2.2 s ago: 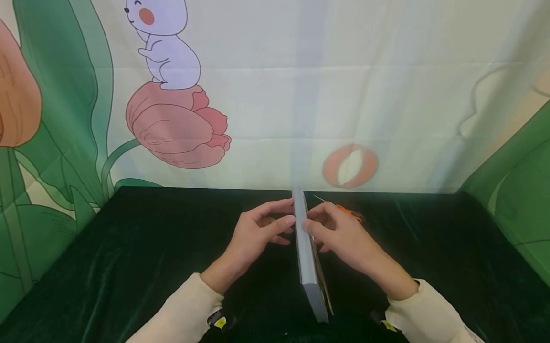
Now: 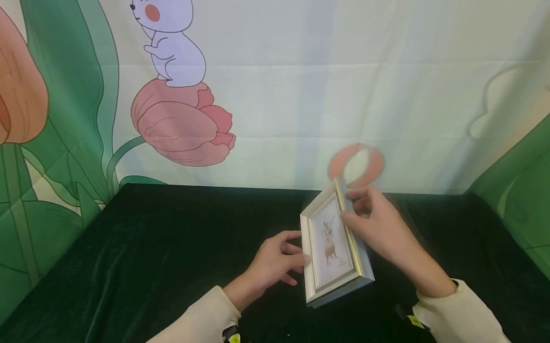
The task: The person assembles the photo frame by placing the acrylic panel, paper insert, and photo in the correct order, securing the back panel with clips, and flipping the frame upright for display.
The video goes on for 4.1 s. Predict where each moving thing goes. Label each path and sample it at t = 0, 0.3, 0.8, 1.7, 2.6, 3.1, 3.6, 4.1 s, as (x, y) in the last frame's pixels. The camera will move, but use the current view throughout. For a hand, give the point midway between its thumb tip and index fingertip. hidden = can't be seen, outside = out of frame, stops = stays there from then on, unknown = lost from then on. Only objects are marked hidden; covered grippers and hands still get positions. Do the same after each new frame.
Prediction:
white and gold photo frame: (333, 244) (330, 239) (323, 232) (306, 224) (299, 227) stops
left hand: (304, 240) (298, 232) (287, 220) (276, 206) (272, 210) (274, 215) stops
right hand: (340, 200) (342, 196) (343, 197) (331, 202) (323, 213) (325, 215) stops

